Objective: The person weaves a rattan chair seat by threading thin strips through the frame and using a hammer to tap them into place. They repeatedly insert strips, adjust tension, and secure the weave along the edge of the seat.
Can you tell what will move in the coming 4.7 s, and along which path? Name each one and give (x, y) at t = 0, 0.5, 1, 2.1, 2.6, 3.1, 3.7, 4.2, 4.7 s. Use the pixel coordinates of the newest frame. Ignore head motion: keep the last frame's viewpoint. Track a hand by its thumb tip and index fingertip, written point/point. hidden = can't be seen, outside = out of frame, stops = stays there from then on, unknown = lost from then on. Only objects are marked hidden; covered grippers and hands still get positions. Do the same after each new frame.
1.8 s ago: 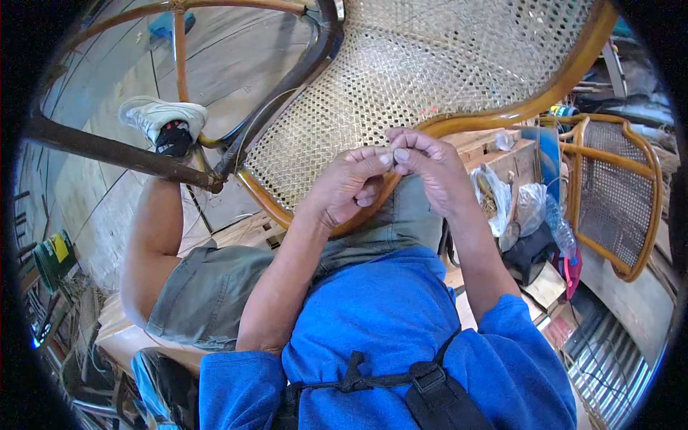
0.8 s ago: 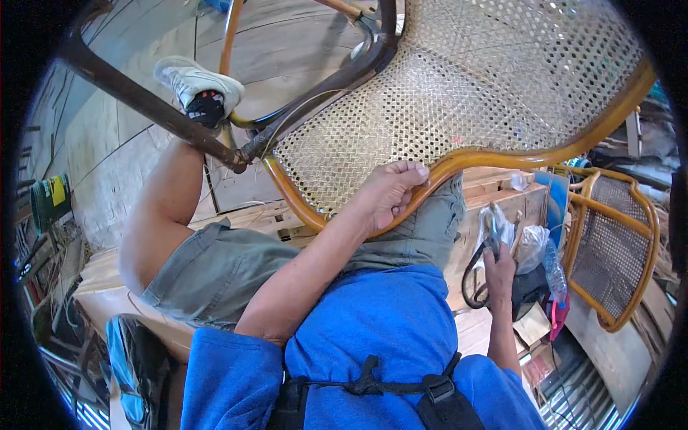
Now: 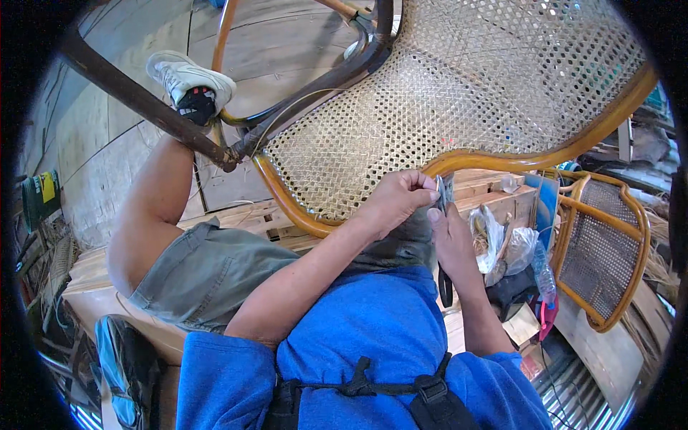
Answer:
black-handled metal scissors: (444, 231) (453, 244) (450, 246) hidden hidden hidden hidden hidden hidden
long thin rattan strip: (290, 106) (290, 106) (290, 106) (285, 108) (283, 107) (283, 108) (279, 119) stops
left hand: (439, 197)/(437, 194) (434, 195)/(434, 192) (430, 185)/(431, 192) (293, 95)/(300, 100) (288, 93)/(296, 94) (292, 93)/(301, 94) (313, 95)/(324, 99) (309, 95)/(321, 98) (301, 97)/(313, 100)
right hand: (432, 208)/(437, 216) (447, 218)/(446, 224) (444, 246)/(449, 252) (360, 84)/(358, 80) (356, 88)/(352, 83) (353, 88)/(352, 83) (359, 93)/(351, 90) stops

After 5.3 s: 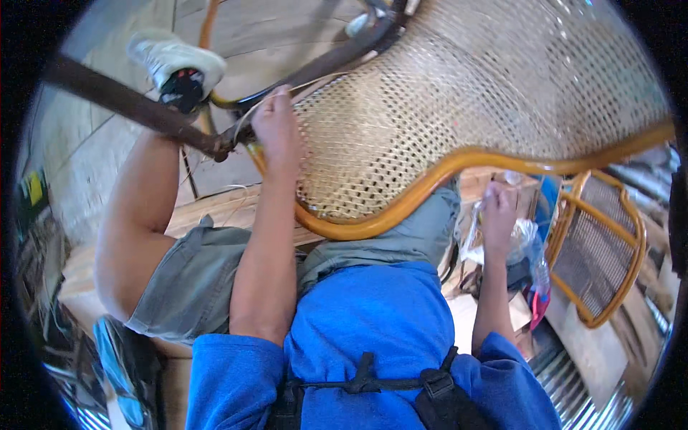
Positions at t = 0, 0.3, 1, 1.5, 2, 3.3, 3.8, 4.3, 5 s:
small hammer with blue wrapped handle: hidden hidden hidden (456, 140) (416, 112) (413, 118) (428, 121) (412, 121) (406, 121)
long thin rattan strip: (274, 97) (274, 93) (280, 101) (276, 103) (278, 104) (276, 106) (290, 118) (300, 119) (299, 122)
left hand: (284, 90)/(292, 87) (289, 89)/(294, 90) (298, 87)/(298, 85) (300, 86)/(299, 85) (299, 87)/(298, 86) (296, 89)/(299, 88) (306, 97)/(308, 97) stops
right hand: (489, 194)/(488, 187) (444, 250)/(445, 251) (452, 250)/(457, 248) (444, 147)/(454, 151) (398, 97)/(415, 106) (388, 98)/(404, 115) (412, 112)/(426, 118) (401, 111)/(411, 121) (394, 111)/(405, 126)

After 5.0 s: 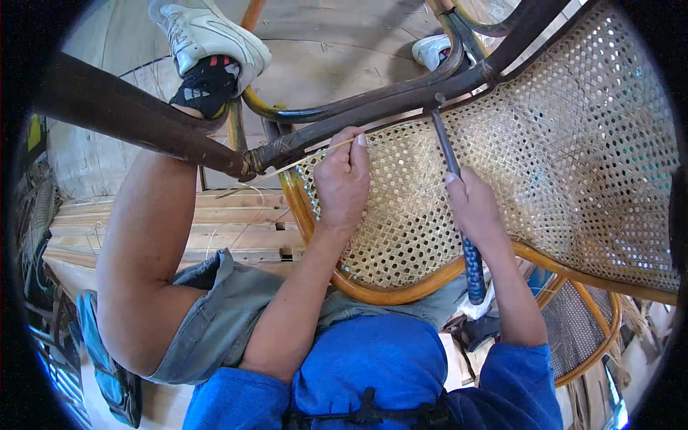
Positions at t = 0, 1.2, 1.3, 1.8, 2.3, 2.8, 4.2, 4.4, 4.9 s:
small hammer with blue wrapped handle: (459, 191) (511, 187) (509, 187) (505, 181) (493, 185) (492, 195) stops
long thin rattan strip: (339, 144) (341, 126) stops
small wooden peg: hidden hidden hidden hidden hidden (408, 201) (441, 195) (450, 209) (458, 230)
left hand: (361, 137)/(362, 137) (449, 162)/(429, 133) (452, 159)/(432, 131) (459, 147)/(435, 123) (385, 153)/(409, 179) (339, 143)/(436, 169) (410, 176)/(422, 178) (436, 205)/(443, 205) (452, 231)/(456, 231)
right hand: (451, 176)/(454, 192) (497, 183)/(509, 175) (498, 183)/(509, 176) (494, 179)/(504, 174) (486, 177)/(494, 160) (441, 210)/(438, 197) (437, 205)/(436, 190) (456, 218)/(450, 207) (488, 289)/(482, 288)

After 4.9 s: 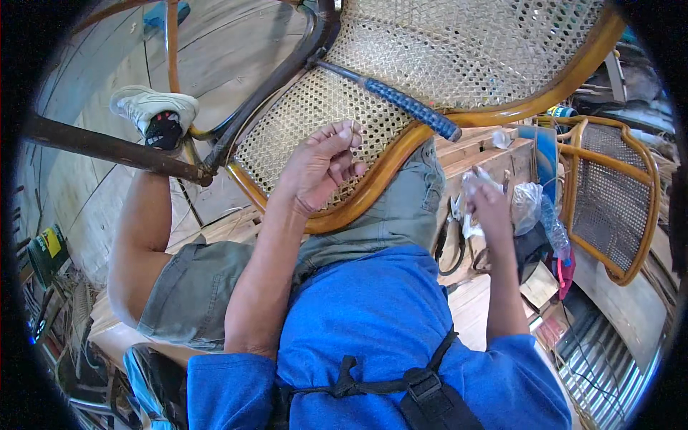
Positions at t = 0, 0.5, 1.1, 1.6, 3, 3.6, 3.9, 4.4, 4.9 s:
black-handled metal scissors: (450, 236) (453, 239) (443, 211) (427, 203) hidden (454, 262) (454, 262) (454, 262) hidden
small wooden peg: (354, 126) (363, 137) (403, 154) (410, 157) (374, 144) hidden hidden hidden hidden
left hand: (346, 129)/(356, 129) (360, 134)/(362, 141) (405, 159)/(404, 160) (411, 166)/(409, 165) (368, 145)/(365, 143) (326, 123)/(332, 135) (294, 117)/(304, 119) (280, 115)/(289, 117) (258, 113)/(265, 119)
right hand: (470, 189)/(466, 194) (452, 245)/(459, 244) (429, 204)/(432, 200) (410, 200)/(420, 197) (383, 142)/(379, 141) outside outside outside (313, 75)/(312, 71)

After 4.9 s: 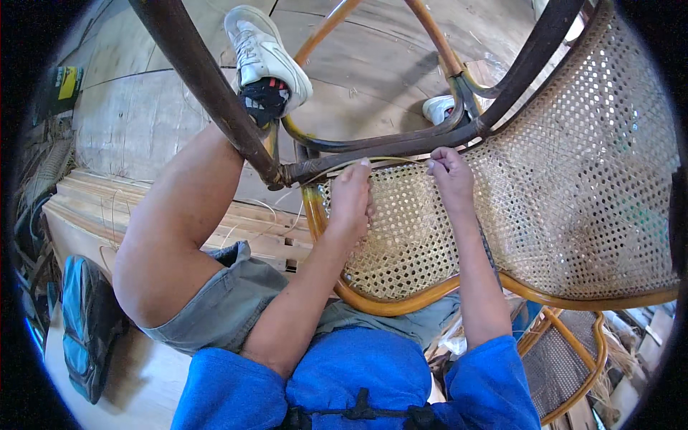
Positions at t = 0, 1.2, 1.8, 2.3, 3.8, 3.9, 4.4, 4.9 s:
small hammer with blue wrapped handle: (486, 245) (486, 245) hidden hidden (456, 218) (452, 226) (450, 227) (475, 205)
long thin rattan strip: (355, 161) (346, 163) (341, 159) (333, 158) (333, 160) (334, 159) (335, 156) (349, 164)
left hand: (368, 163)/(369, 173) (404, 167)/(404, 185) (400, 167)/(409, 173) (387, 160)/(395, 168) (367, 159)/(370, 159) (368, 160)/(370, 159) (367, 159)/(371, 159) (377, 168)/(428, 201)
right hand: (430, 163)/(430, 158) (424, 162)/(422, 154) (422, 162)/(416, 160) (424, 165)/(419, 160) (450, 217)/(451, 224) (445, 218)/(450, 228) (443, 215)/(447, 228) (478, 207)/(485, 192)

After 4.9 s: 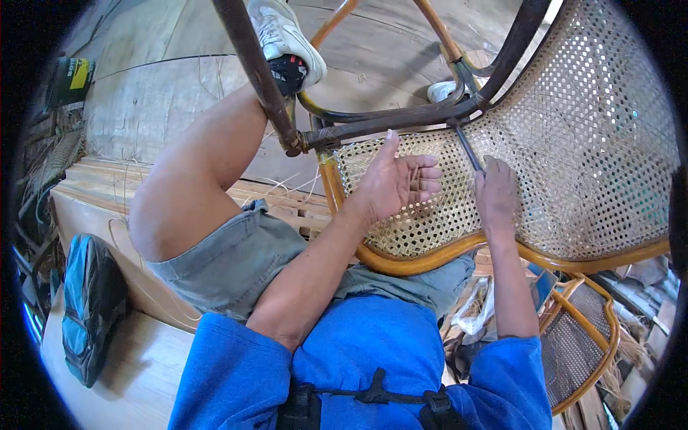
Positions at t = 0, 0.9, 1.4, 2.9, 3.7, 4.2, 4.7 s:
small hammer with blue wrapped handle: (479, 174) (474, 196) (474, 196) (474, 196) (474, 196) (474, 196) (473, 187)
long thin rattan strip: (360, 137) (360, 137) (360, 137) (355, 128) (346, 130) (344, 137) (352, 130)
small wooden peg: (418, 175) (418, 181) (432, 179) hidden hidden hidden hidden
left hand: (388, 131)/(435, 163) (398, 137)/(440, 168) (431, 183)/(432, 188) (390, 124)/(393, 123) (402, 127)/(403, 133) (388, 130)/(389, 131) (389, 130)/(390, 129)
right hand: (482, 172)/(487, 158) (427, 179)/(428, 171) (439, 176)/(438, 171) (426, 130)/(426, 125) (428, 139)/(418, 132) (425, 136)/(415, 132) (467, 181)/(473, 175)

